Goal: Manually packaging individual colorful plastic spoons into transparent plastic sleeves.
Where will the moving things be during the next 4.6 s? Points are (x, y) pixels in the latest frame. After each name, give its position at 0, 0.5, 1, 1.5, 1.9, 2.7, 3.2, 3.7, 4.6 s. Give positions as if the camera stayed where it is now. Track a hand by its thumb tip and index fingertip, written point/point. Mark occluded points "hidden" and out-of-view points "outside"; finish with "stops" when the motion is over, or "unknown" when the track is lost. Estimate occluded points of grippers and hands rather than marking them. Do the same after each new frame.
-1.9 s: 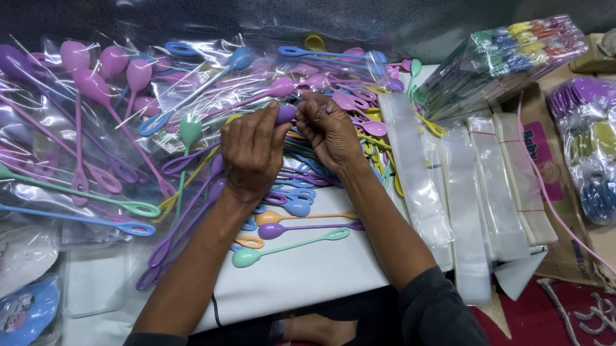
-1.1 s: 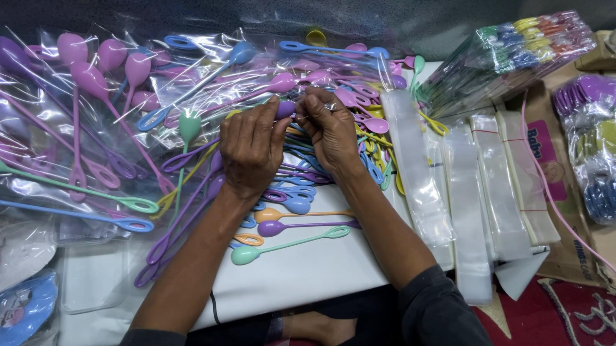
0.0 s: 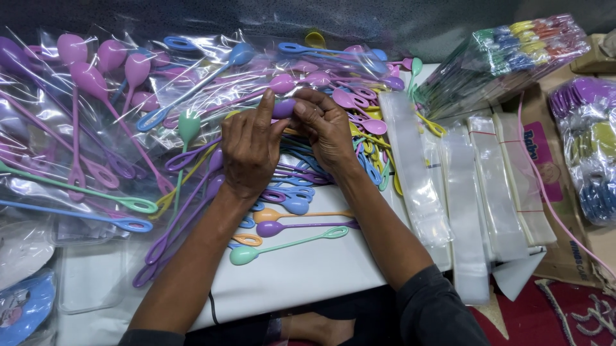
purple plastic spoon: (271, 114) (276, 106) (283, 96) (313, 99) (332, 92) (341, 79) (350, 75) (357, 81) (342, 83)
clear plastic sleeve: (335, 91) (345, 83) (364, 68) (375, 80) (369, 78) (357, 74) (356, 74) (360, 81) (347, 82)
left hand: (285, 118)/(272, 90) (271, 109)/(276, 101) (268, 103)/(265, 95) (285, 111)/(276, 95) (290, 117)/(287, 103) (290, 118)/(292, 105) (300, 122)/(297, 104) (296, 117)/(291, 104) (278, 108)/(276, 105)
right hand: (300, 106)/(302, 95) (308, 97)/(310, 84) (315, 85)/(321, 80) (324, 91)/(327, 80) (313, 100)/(318, 88) (312, 99)/(314, 89) (310, 101)/(314, 92) (302, 108)/(309, 98) (344, 85)/(324, 77)

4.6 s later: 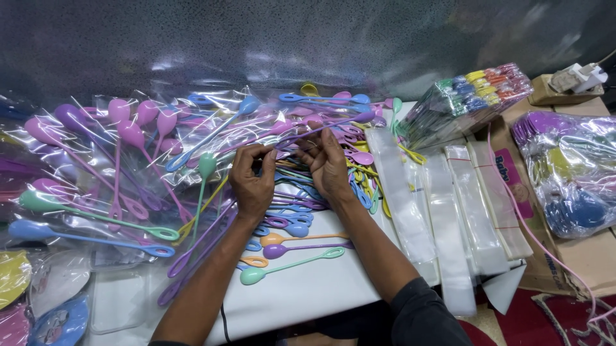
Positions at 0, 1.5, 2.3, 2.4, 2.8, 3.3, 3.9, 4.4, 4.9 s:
purple plastic spoon: (322, 129) (330, 100) stops
clear plastic sleeve: (327, 128) (318, 100) stops
left hand: (273, 150)/(272, 148) (297, 166)/(292, 147) (294, 168)/(299, 161) (299, 173)/(301, 168) (309, 186)/(302, 176) (305, 182)/(301, 175) (287, 169)/(281, 144) (285, 163)/(289, 154) (297, 176)/(295, 164)
right hand: (329, 129)/(312, 123) (325, 128)/(332, 110) (341, 121)/(329, 103) (339, 122)/(324, 107) (326, 126)/(343, 100) (346, 134)/(361, 110) (279, 155)/(281, 129) (290, 170)/(280, 129) (305, 154)/(300, 133)

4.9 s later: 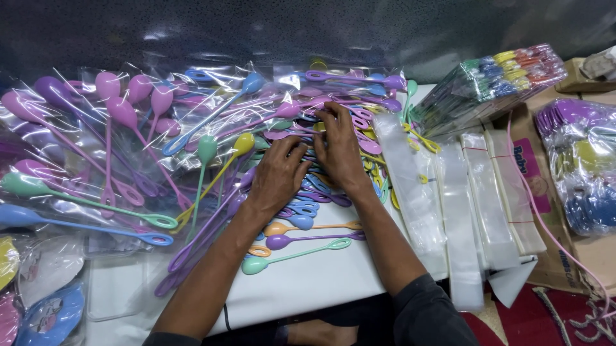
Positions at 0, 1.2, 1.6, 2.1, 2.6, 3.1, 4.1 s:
clear plastic sleeve: (313, 120) (297, 122) (296, 125) (294, 134) stops
left hand: (309, 160)/(308, 147) (289, 139)/(295, 134) (290, 143)/(295, 125) (283, 143)/(290, 129) (294, 141)/(292, 138) (292, 139)/(290, 145) (289, 139)/(290, 150)
right hand: (318, 136)/(315, 114) (312, 125)/(307, 105) (317, 120)/(311, 110) (312, 123)/(308, 115) (303, 129)/(298, 121) (300, 141)/(296, 127) (302, 133)/(303, 110)

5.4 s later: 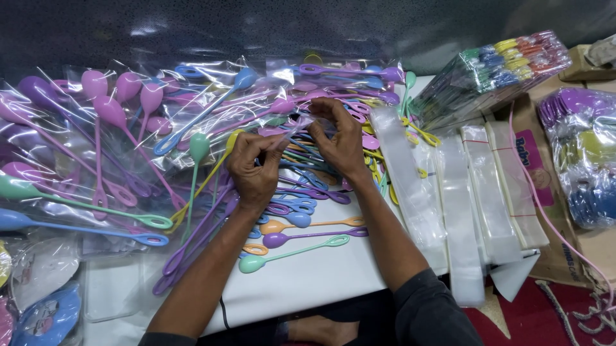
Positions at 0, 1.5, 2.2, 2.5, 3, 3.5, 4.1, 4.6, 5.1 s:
clear plastic sleeve: (298, 126) (344, 102) (347, 97) (360, 92) (350, 97) (352, 97) (338, 103) (335, 105) (333, 105)
purple plastic spoon: hidden hidden (323, 171) (316, 155) (285, 171) (315, 161) (279, 161) (287, 160) (285, 160)
left hand: (285, 138)/(283, 136) (306, 151)/(305, 147) (321, 168)/(311, 168) (304, 153)/(314, 148) (287, 176)/(278, 176) (313, 168)/(321, 160) (286, 144)/(287, 126) (292, 148)/(300, 141) (290, 147)/(298, 140)
right hand: (312, 123)/(312, 99) (341, 101)/(326, 96) (339, 105)/(337, 97) (354, 97)/(352, 90) (343, 102)/(341, 96) (341, 103)/(341, 96) (323, 112)/(322, 105) (320, 115)/(317, 113) (314, 116)/(310, 115)

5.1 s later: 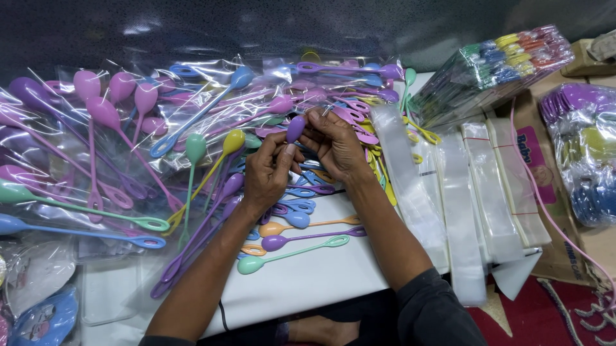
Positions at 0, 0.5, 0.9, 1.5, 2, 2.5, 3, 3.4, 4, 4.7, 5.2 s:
clear plastic sleeve: (333, 102) (331, 101) (333, 98) (340, 87) (344, 84) (360, 85) (363, 86) (360, 89) (356, 91) (355, 91) (356, 83)
purple plastic spoon: (285, 159) (284, 155) (286, 151) (300, 130) (304, 125) (337, 99) (339, 99) (345, 95) (349, 95) (348, 95) (356, 84)
left hand: (290, 145)/(298, 138) (286, 142)/(294, 138) (292, 144)/(298, 145) (288, 142)/(296, 131) (292, 140)/(293, 129) (278, 135)/(280, 122) (274, 133)/(273, 127) (278, 134)/(279, 128) (285, 137)/(288, 124) (285, 138)/(286, 122) (294, 145)/(295, 120)
right hand: (314, 113)/(310, 112) (309, 118)/(306, 113) (303, 123)/(302, 115) (312, 111)/(319, 91) (314, 108)/(304, 104) (329, 103)/(328, 98) (318, 108)/(317, 103) (317, 109)/(318, 103) (315, 109)/(315, 103) (313, 109)/(314, 103) (302, 113)/(301, 108)

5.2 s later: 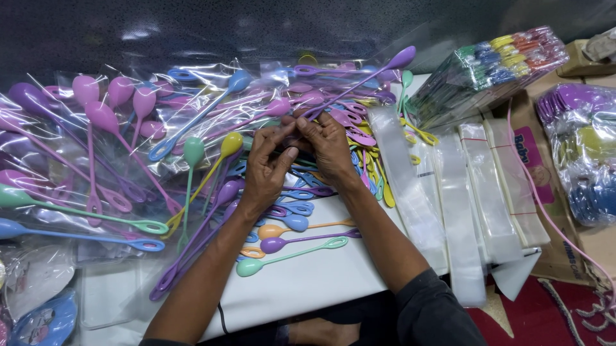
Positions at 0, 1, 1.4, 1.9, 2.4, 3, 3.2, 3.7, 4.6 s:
clear plastic sleeve: (353, 87) (341, 101) (343, 99) (335, 98) (322, 100) (296, 118) (280, 126) (93, 212) (93, 212)
purple plastic spoon: (352, 88) (341, 101) (343, 99) (336, 97) (325, 98) (299, 117) (282, 125) (93, 212) (93, 212)
left hand: (293, 149)/(293, 124) (280, 139)/(280, 127) (280, 142)/(283, 129) (274, 142)/(238, 128) (303, 154)/(304, 130) (310, 162)/(302, 130) (306, 160)/(292, 125) (292, 147)/(296, 134) (316, 175)/(305, 169)
right hand: (300, 117)/(300, 112) (327, 107)/(316, 102) (323, 108)/(312, 103) (318, 111)/(321, 100) (318, 114)/(316, 106) (328, 111)/(322, 114) (317, 117)/(311, 115) (303, 137)/(300, 132) (321, 135)/(312, 132)

